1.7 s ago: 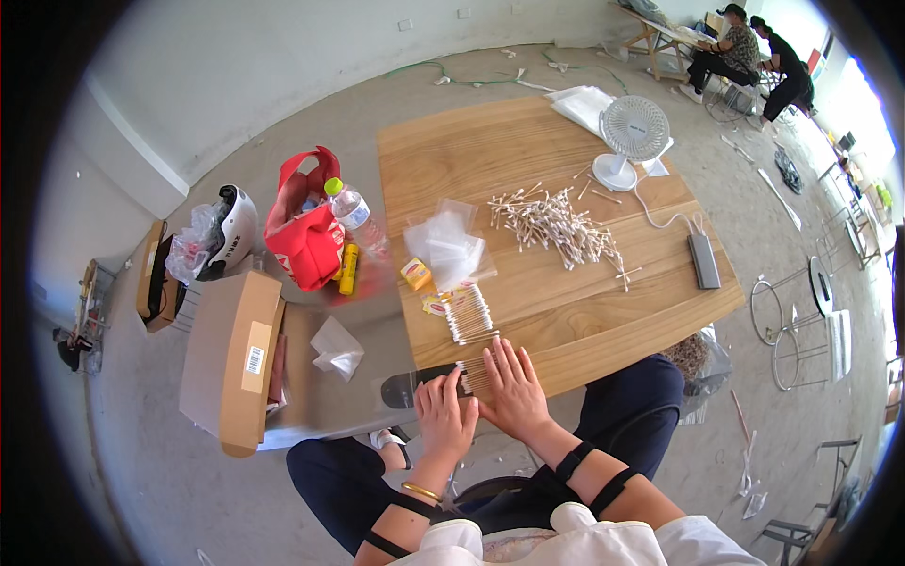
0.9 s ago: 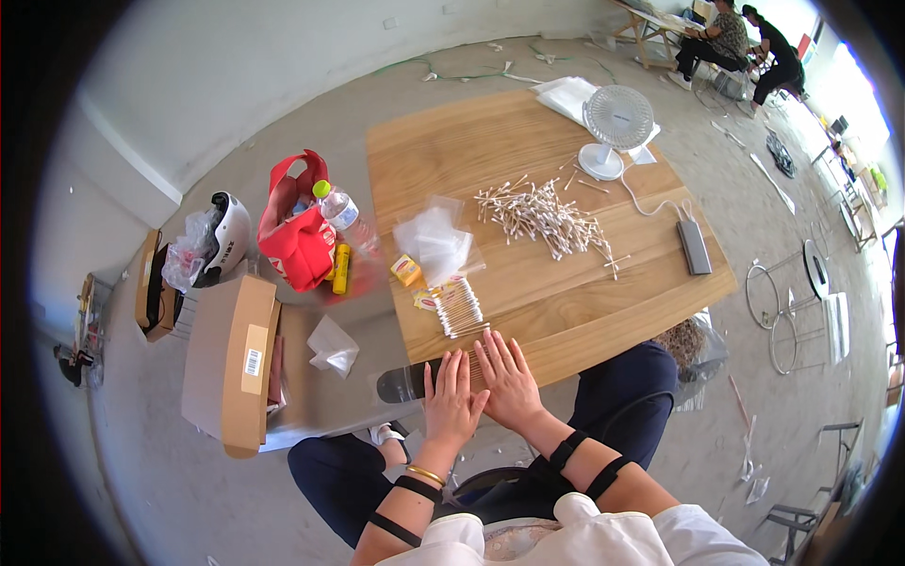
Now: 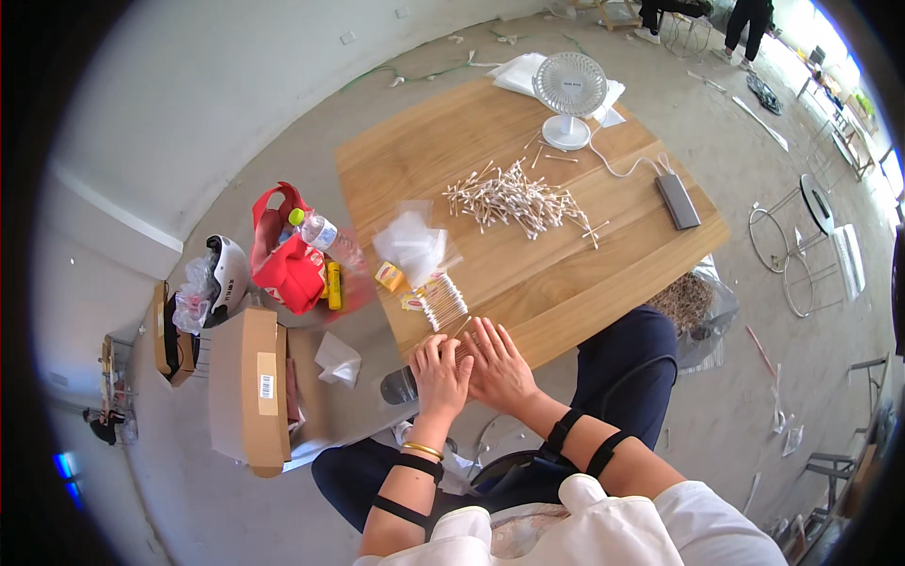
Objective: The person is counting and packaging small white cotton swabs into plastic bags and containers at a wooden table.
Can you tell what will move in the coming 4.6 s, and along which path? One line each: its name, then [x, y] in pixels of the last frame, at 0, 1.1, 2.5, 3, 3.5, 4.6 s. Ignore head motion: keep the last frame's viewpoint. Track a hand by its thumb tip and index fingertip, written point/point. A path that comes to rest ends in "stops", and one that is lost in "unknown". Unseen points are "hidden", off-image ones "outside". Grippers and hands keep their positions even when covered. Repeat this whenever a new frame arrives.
row of cotton swabs: [462, 350] [464, 358] [435, 373] [433, 372] [435, 375] [441, 372]
small yellow label card: [410, 303] [410, 303] [410, 303] [387, 351] hidden hidden
left hand: [474, 356]/[455, 341] [483, 374]/[446, 339] [423, 316]/[387, 320] [391, 351]/[390, 352] [433, 371]/[426, 350] [449, 411]/[439, 366]
right hand: [462, 382]/[468, 333] [476, 377]/[472, 329] [443, 395]/[445, 348] stops

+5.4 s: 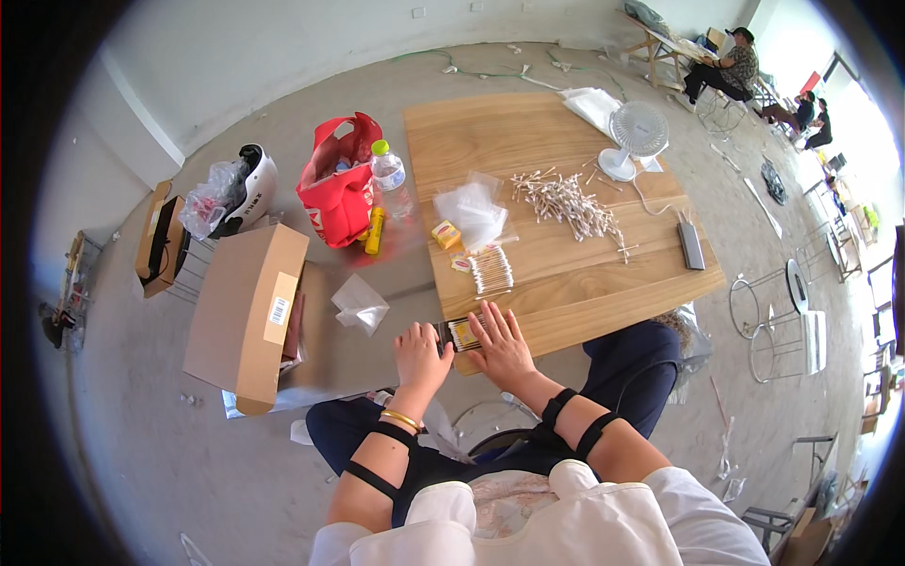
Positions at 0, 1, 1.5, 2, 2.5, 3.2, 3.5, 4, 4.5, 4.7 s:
row of cotton swabs: [461, 335] [433, 341] stops
row of cotton swabs: [491, 270] [491, 270] [491, 270] [486, 276] [491, 289] [498, 308] [497, 313] [497, 322] [497, 326] [496, 315]
small yellow label card: [461, 334] [432, 340] stops
left hand: [446, 346]/[434, 338] [400, 328]/[393, 330] [398, 327]/[397, 335] [498, 331]/[482, 297] [506, 329]/[487, 287] [511, 334]/[488, 295] [511, 333]/[488, 294] [510, 349]/[487, 304] [512, 357]/[490, 310] [514, 342]/[490, 296]
right hand: [466, 353]/[470, 313] [448, 360]/[466, 311] [462, 334]/[470, 303] [496, 283]/[487, 269] [501, 298]/[492, 283] [507, 302]/[495, 289] [524, 309]/[516, 285] [531, 322]/[527, 298] stops

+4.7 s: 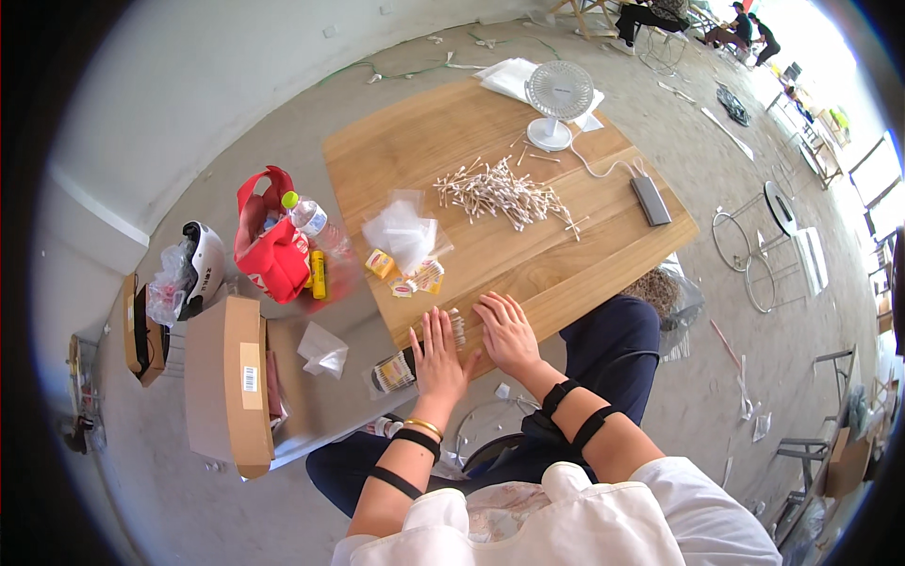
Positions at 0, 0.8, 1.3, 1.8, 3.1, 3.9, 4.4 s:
row of cotton swabs: [452, 330] [450, 338] [450, 338] [444, 342] stops
left hand: [479, 351]/[442, 312] [468, 364]/[435, 328] [471, 362]/[438, 326] [456, 360]/[413, 330] [465, 361]/[422, 326] [466, 355]/[428, 325] [449, 330]/[411, 297]
right hand: [486, 329]/[478, 304] [462, 317]/[459, 313] [455, 281]/[454, 270] [460, 362]/[461, 310] [454, 366]/[457, 317] [455, 360]/[452, 316] [452, 363]/[450, 318]

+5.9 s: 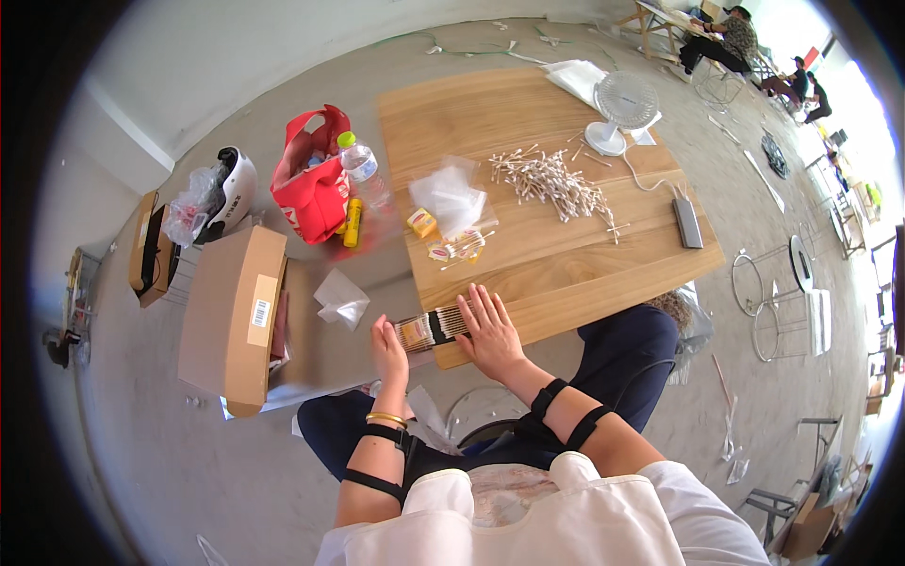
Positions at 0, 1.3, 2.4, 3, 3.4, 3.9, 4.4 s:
row of cotton swabs: [447, 323] [419, 333] hidden hidden hidden hidden hidden
small bunch of cotton swabs: [467, 242] [467, 242] [467, 242] [467, 242] [461, 251] [482, 283] [482, 294]
left hand: [391, 321]/[381, 313] [382, 315]/[392, 336] [458, 315]/[436, 287] [468, 282]/[443, 248] [472, 291]/[442, 255] [492, 316]/[472, 274] [489, 329]/[471, 288]
right hand: [457, 336]/[462, 294] [433, 354]/[447, 301] [490, 266]/[485, 240] [498, 263]/[497, 256] [472, 250]/[470, 241] [484, 272]/[482, 267] [504, 279]/[486, 259]

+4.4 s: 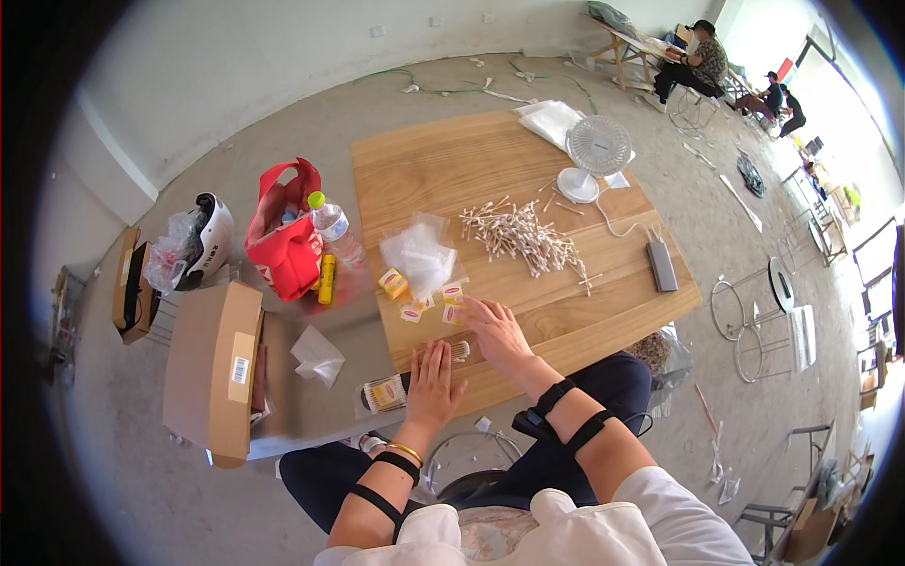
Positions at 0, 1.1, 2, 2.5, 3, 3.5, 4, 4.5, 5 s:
small bunch of cotton swabs: [457, 351] [478, 352] [479, 359] [477, 364] [476, 364] [473, 358] [469, 352] [465, 341] [464, 344]
left hand: [465, 383]/[446, 344] [483, 385]/[468, 345] [483, 395]/[479, 354] [480, 389]/[466, 346] [482, 389]/[464, 347] [481, 389]/[461, 342] [483, 373]/[452, 326] [482, 368]/[451, 322] unknown
right hand: [479, 335]/[460, 315] [495, 264]/[493, 251] [491, 326]/[496, 316] [495, 285]/[503, 274] [487, 338]/[486, 335] [462, 339]/[458, 328] [499, 334]/[500, 322] stops

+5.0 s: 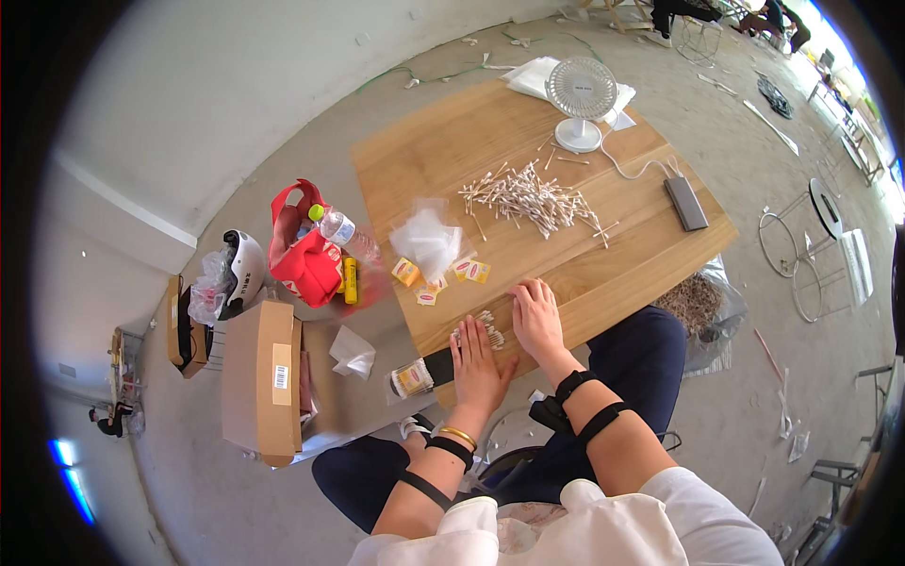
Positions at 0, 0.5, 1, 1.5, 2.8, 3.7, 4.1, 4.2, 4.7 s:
small bunch of cotton swabs: [484, 321] [483, 324] [481, 326] [475, 332] [478, 337] [476, 337] [470, 340] [468, 340] [478, 341]
right hand: [516, 303]/[513, 292] [514, 304]/[512, 292] [513, 304]/[512, 293] [510, 307]/[510, 292] [475, 315]/[474, 312] [520, 315]/[517, 283] [475, 366]/[483, 313] [474, 362]/[480, 314] [484, 357]/[479, 314]

